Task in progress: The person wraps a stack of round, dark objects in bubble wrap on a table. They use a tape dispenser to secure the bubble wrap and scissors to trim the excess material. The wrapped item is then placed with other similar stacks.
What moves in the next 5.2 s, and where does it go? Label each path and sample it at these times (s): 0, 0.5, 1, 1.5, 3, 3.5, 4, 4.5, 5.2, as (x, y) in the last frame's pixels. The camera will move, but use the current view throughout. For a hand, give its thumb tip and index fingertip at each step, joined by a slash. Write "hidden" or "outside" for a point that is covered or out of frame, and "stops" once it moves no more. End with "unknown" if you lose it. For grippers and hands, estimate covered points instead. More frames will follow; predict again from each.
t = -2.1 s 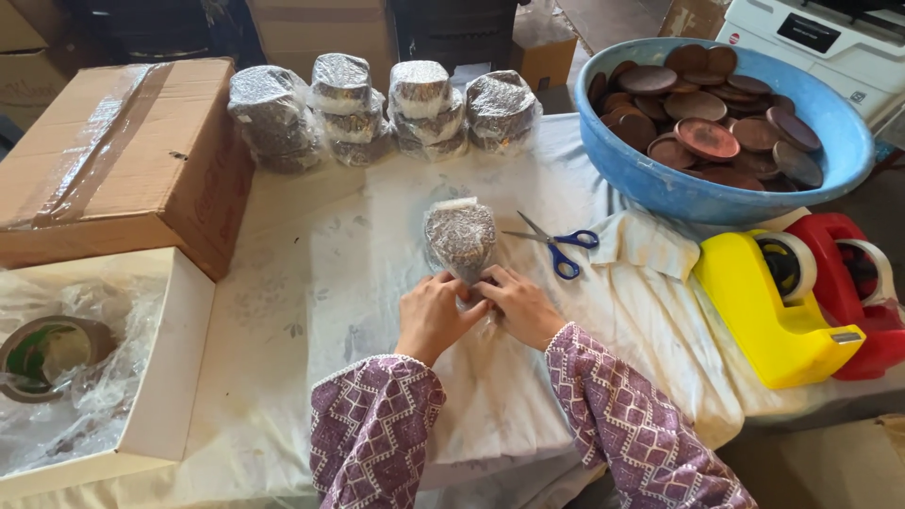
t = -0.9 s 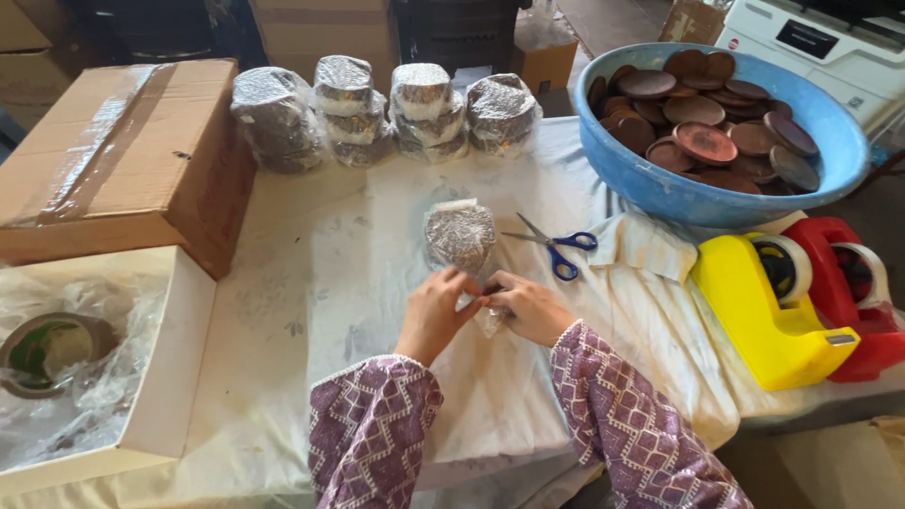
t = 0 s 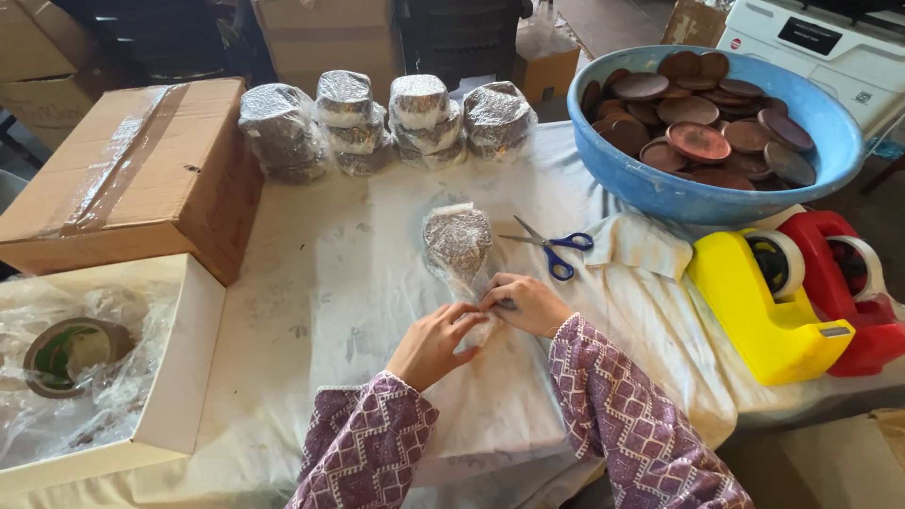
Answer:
left hand: (479, 349)/(485, 320) (467, 308)/(465, 299) (469, 316)/(463, 309) (471, 316)/(469, 306) (462, 303)/(461, 291) (473, 316)/(466, 277) (464, 292)/(466, 271) (463, 281)/(460, 265) (457, 264)/(414, 245)
right hand: (494, 310)/(483, 306) (490, 321)/(489, 311) (483, 310)/(489, 307) (483, 307)/(485, 296) (477, 293)/(478, 282) (476, 308)/(479, 297) (478, 288)/(485, 282) (474, 278)/(479, 272) (469, 268)/(479, 253)

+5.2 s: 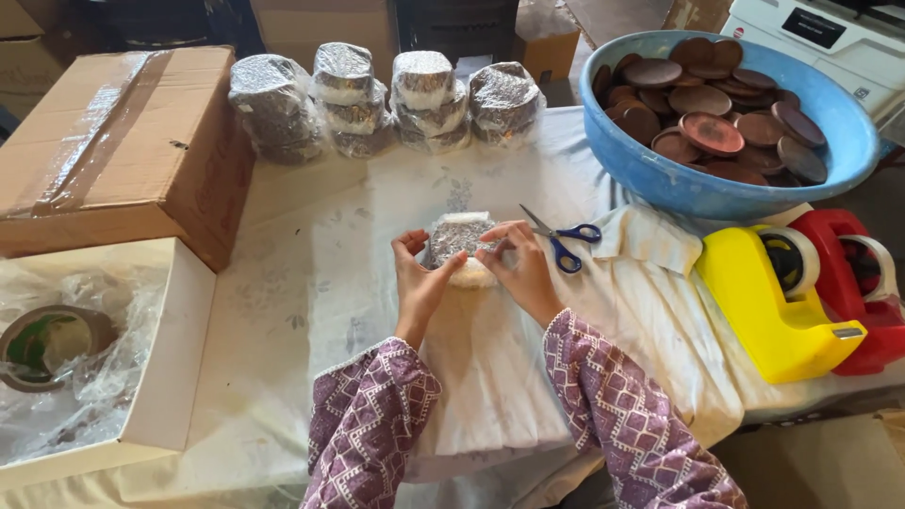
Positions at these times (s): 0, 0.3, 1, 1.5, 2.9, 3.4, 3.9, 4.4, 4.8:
strip of clear tape: hidden hidden hidden hidden (831, 303) (857, 324) (851, 327) (846, 360) (616, 321)
right hand: (477, 258)/(487, 243) (474, 262)/(485, 227) (515, 225)/(531, 201) (876, 285)/(896, 295) (856, 315)/(856, 319) (845, 353)/(839, 350) (835, 346)/(833, 346) (837, 372)/(836, 367) (616, 329)/(613, 327)

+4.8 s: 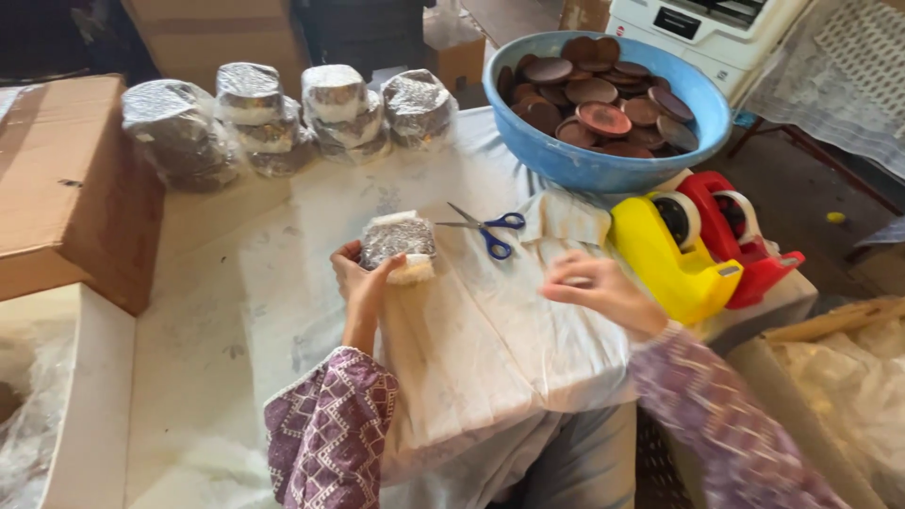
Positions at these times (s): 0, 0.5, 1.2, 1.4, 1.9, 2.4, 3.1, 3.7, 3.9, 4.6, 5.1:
strip of clear tape: (549, 288) (405, 255) (405, 256) (405, 255) (406, 254) hidden hidden hidden hidden hidden hidden
right hand: (549, 296)/(547, 295) (411, 257)/(406, 255) (414, 255)/(411, 254) (414, 255)/(412, 250) (409, 261)/(409, 250) (422, 239)/(446, 210) (415, 261)/(405, 251) (422, 263)/(398, 247) (420, 260)/(395, 242) (429, 254)/(409, 221) (432, 254)/(404, 243)

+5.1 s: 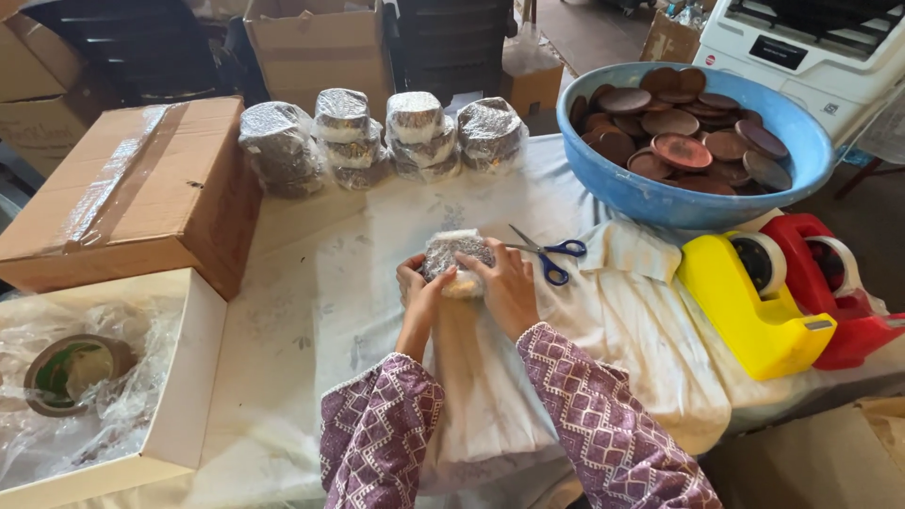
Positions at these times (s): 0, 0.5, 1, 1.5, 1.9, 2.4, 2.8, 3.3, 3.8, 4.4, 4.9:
bubble-wrapped stack of brown discs: (458, 262) (458, 264) (463, 264) (464, 255) (455, 255) (469, 271) (471, 272) (469, 272) (485, 276) (492, 243) (479, 253)
left hand: (453, 268)/(418, 258) (450, 269)/(416, 257) (435, 262)/(428, 249) (431, 265)/(416, 237) (408, 254)/(418, 249) (414, 253)/(415, 245) (445, 264)/(429, 249) (433, 264)/(416, 260) (451, 274)/(435, 249) (465, 272)/(461, 257) (465, 276)/(458, 258)
right hand: (489, 274)/(463, 260) (488, 274)/(463, 257) (498, 248)/(502, 250) (519, 236)/(503, 241) (504, 244)/(491, 251) (511, 238)/(508, 238) (497, 253)/(503, 237) (510, 241)/(509, 238) (497, 247)/(491, 239) (534, 233)/(514, 228) (513, 238)/(498, 233)

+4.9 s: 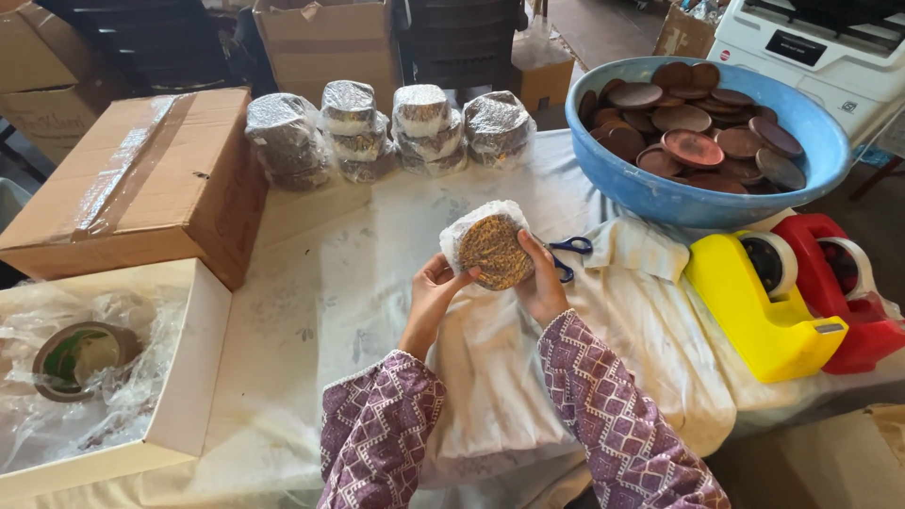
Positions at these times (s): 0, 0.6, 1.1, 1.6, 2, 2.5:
bubble-wrapped stack of brown discs: (489, 247) (462, 252) (468, 253) (477, 256) (463, 262) (455, 240)
left hand: (475, 271)/(467, 252) (437, 257)/(415, 240) (442, 259)/(418, 247) (454, 265)/(434, 247) (430, 258)/(426, 242) (426, 254)/(430, 240)
right hand: (524, 234)/(508, 228) (496, 256)/(492, 245) (499, 257)/(496, 248) (511, 246)/(498, 244) (502, 254)/(493, 261) (511, 249)/(501, 247)

